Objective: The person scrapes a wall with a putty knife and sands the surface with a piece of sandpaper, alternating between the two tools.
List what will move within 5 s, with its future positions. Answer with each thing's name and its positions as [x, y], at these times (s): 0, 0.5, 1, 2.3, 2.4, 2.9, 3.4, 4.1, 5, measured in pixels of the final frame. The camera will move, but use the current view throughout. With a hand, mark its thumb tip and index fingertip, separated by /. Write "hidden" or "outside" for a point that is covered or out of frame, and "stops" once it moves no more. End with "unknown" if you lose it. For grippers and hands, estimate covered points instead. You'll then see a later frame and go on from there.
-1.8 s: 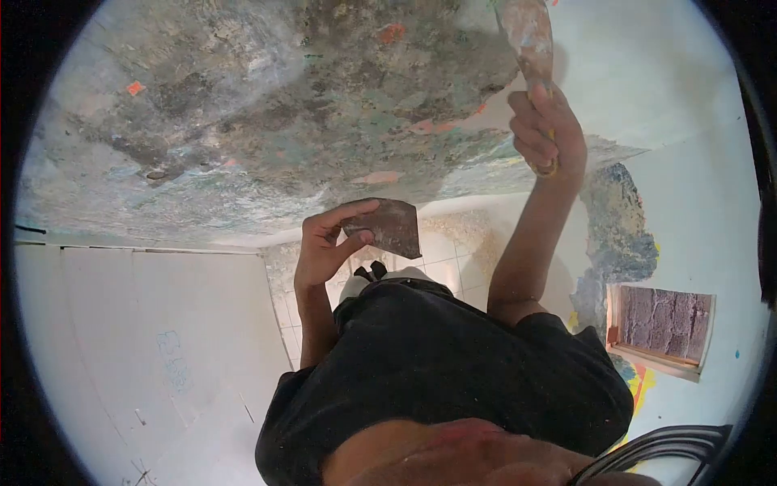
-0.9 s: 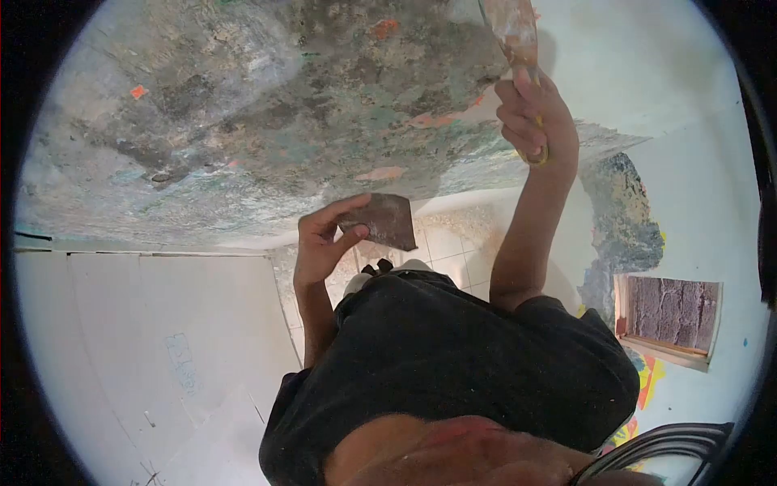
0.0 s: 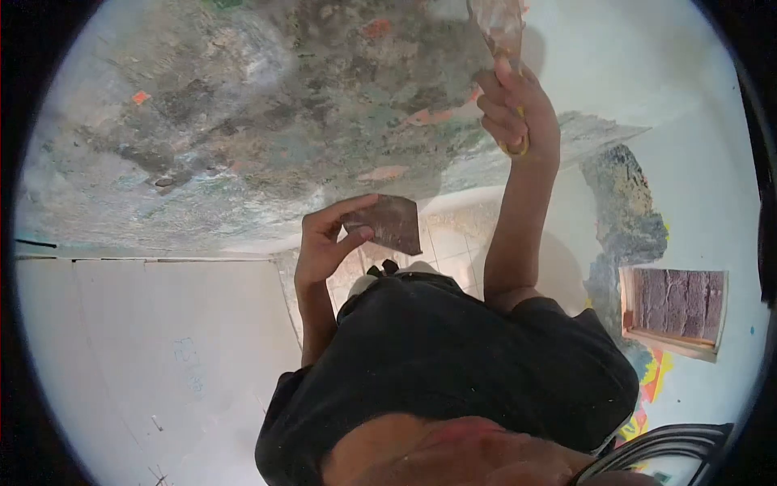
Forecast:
putty knife with yellow handle: [507, 58] [507, 53] [511, 54] [511, 65] [511, 69] [509, 72] [449, 189] [507, 175] [526, 73]
piece of brown sandpaper: [387, 224] [380, 230] [380, 229] [406, 247] [410, 247] [403, 240] [400, 172] [421, 102] [360, 222]
left hand: [371, 231]/[370, 198] [367, 241]/[363, 207] [364, 239]/[361, 206] [393, 258]/[388, 227] [396, 256]/[392, 225] [390, 250]/[386, 221] [388, 190]/[393, 162] [410, 138]/[429, 130] [355, 245]/[358, 238]
right hand: [507, 60]/[491, 53] [506, 53]/[487, 40] [516, 53]/[494, 43] [511, 62]/[505, 67] [511, 62]/[504, 65] [505, 63]/[496, 59] [437, 196]/[430, 174] [508, 177]/[493, 169] [535, 61]/[510, 41]

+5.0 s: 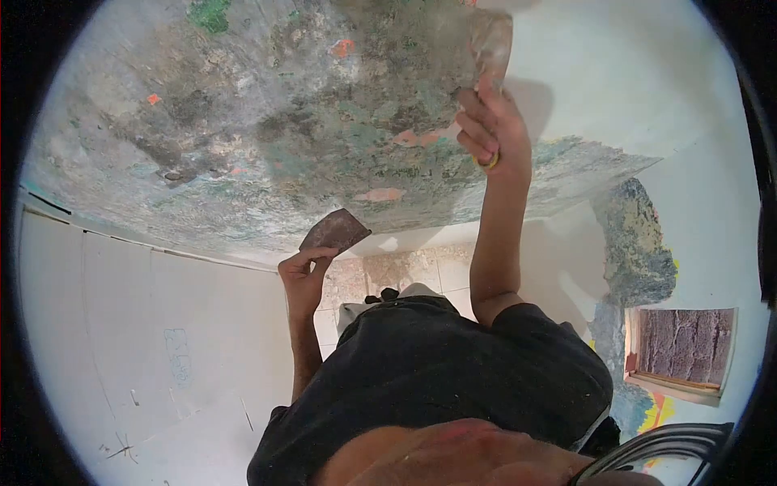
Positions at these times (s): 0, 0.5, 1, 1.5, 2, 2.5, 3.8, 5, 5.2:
putty knife with yellow handle: [489, 83] [487, 79] [483, 69] [476, 71] [473, 72] [475, 61] [426, 208] [453, 244] [446, 247]
piece of brown sandpaper: [335, 233] [355, 233] [355, 235] [367, 240] [353, 238] [358, 239] [397, 222] [443, 200] [434, 207]
left hand: [328, 255]/[331, 249] [345, 253]/[348, 246] [346, 258]/[349, 252] [356, 262]/[359, 255] [344, 260]/[347, 253] [349, 259]/[351, 254] [390, 230]/[390, 196] [437, 273]/[442, 251] [444, 273]/[444, 258]
right hand: [495, 68]/[473, 52] [493, 66]/[467, 48] [492, 58]/[475, 56] [485, 56]/[458, 37] [479, 55]/[463, 51] [481, 44]/[462, 40] [404, 229]/[413, 211] [428, 217]/[468, 169] [419, 221]/[460, 174]

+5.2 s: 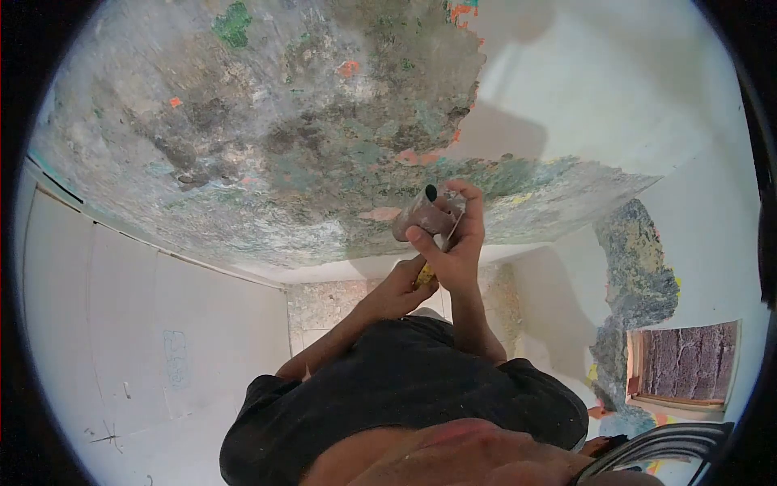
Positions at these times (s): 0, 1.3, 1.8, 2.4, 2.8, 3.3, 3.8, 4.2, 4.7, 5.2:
putty knife with yellow handle: [438, 256] [411, 79] [420, 78] [424, 77] [425, 67] [420, 66] [425, 79] [435, 82] stops
piece of brown sandpaper: [425, 215] [506, 225] [510, 220] [506, 216] [507, 213] [502, 209] [500, 211] [497, 215] [491, 215] [500, 218]
left hand: [438, 284]/[439, 270] [421, 98]/[421, 86] [431, 95]/[430, 75] [433, 93]/[420, 48] [435, 77]/[434, 44] [433, 72]/[432, 43] [437, 88]/[435, 57] [443, 91]/[443, 63] [448, 87]/[456, 78] [449, 83]/[454, 90]
right hand: [411, 228]/[450, 184] [506, 227]/[526, 212] [509, 222]/[528, 208] [507, 218]/[524, 201] [510, 215]/[526, 200] [503, 209]/[520, 193] [500, 214]/[516, 194] [498, 215]/[515, 198] [493, 220]/[510, 203] [501, 224]/[515, 205]

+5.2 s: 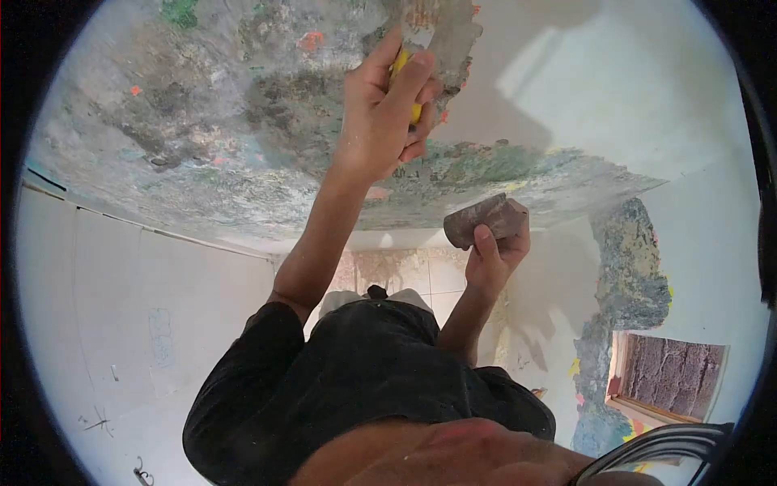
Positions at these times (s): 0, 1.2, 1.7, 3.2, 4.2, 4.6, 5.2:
putty knife with yellow handle: [413, 51] [413, 46] [395, 57] [408, 59] [426, 50] [391, 43] [348, 31]
piece of brown sandpaper: [483, 220] [476, 225] [465, 227] [473, 219] [481, 236] [475, 238] [456, 231]
left hand: [425, 58]/[433, 67] [431, 59]/[434, 66] [417, 63]/[424, 66] [425, 64]/[434, 67] [444, 57]/[451, 54] [408, 51]/[413, 59] [366, 31]/[374, 37]
right hand: [483, 229]/[503, 206] [478, 231]/[498, 206] [465, 233]/[485, 206] [471, 228]/[489, 201] [479, 247]/[497, 217] [475, 245]/[493, 212] [455, 238]/[473, 209]

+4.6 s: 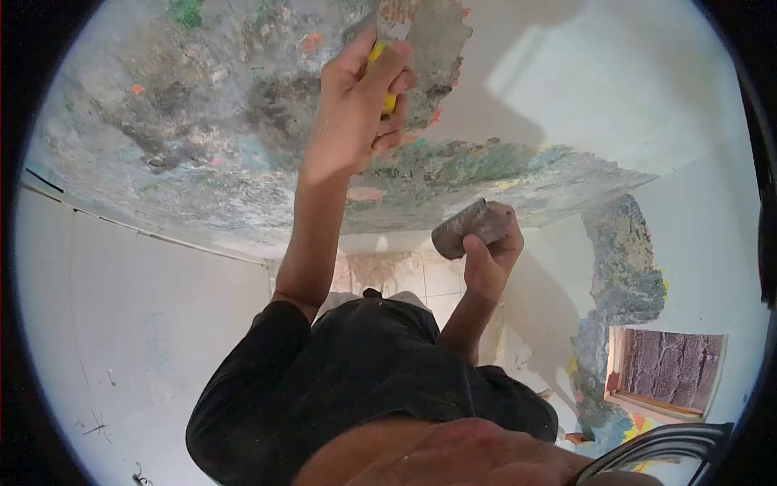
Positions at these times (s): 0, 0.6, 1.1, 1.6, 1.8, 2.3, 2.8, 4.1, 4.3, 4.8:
putty knife with yellow handle: [387, 43] [348, 31] [337, 19] [345, 24] [352, 23] [378, 48] [403, 59] [424, 46] [417, 52] [377, 26]
piece of brown sandpaper: [469, 228] [451, 222] [447, 221] [440, 212] [439, 209] [446, 216] [463, 223] [476, 238] [469, 238] [460, 233]
left hand: [403, 50]/[408, 57] [364, 32]/[372, 38] [362, 13]/[364, 29] [362, 35]/[364, 44] [373, 29]/[375, 37] [398, 56]/[396, 64] [422, 64]/[420, 77] [448, 50]/[443, 62] [441, 55]/[441, 65] [397, 32]/[397, 40]
right hand: [469, 234]/[486, 204] [449, 228]/[466, 201] [444, 228]/[459, 200] [437, 220]/[448, 191] [437, 216]/[447, 189] [446, 222]/[455, 196] [461, 232]/[473, 205] [475, 246]/[487, 219] [467, 248]/[478, 219] [459, 242]/[470, 212]

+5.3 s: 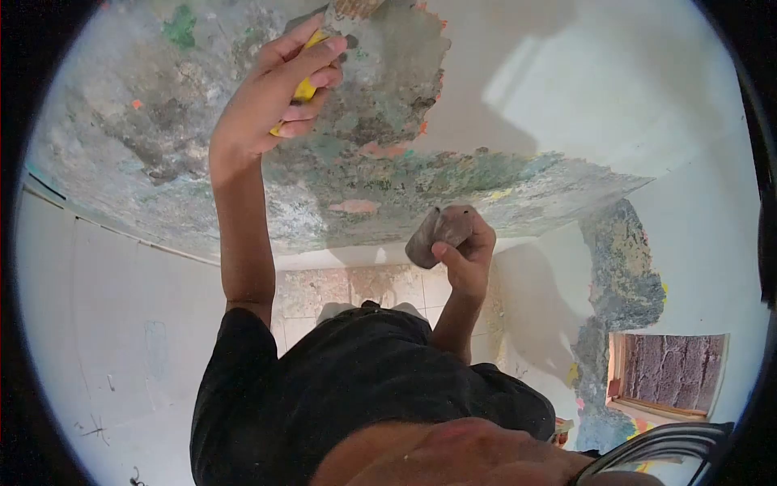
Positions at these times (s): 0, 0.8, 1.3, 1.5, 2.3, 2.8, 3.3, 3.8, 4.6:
putty knife with yellow handle: [329, 33] [303, 18] [305, 14] [327, 19] [396, 80] [401, 84] [404, 82] [396, 81] [401, 72]
left hand: [339, 40]/[346, 34] [342, 2]/[343, 16] [349, 3]/[344, 15] [344, 22]/[351, 18] [408, 85]/[418, 86] [415, 86]/[424, 89] [418, 87]/[422, 101] [410, 83]/[405, 102] [415, 75]/[413, 97]

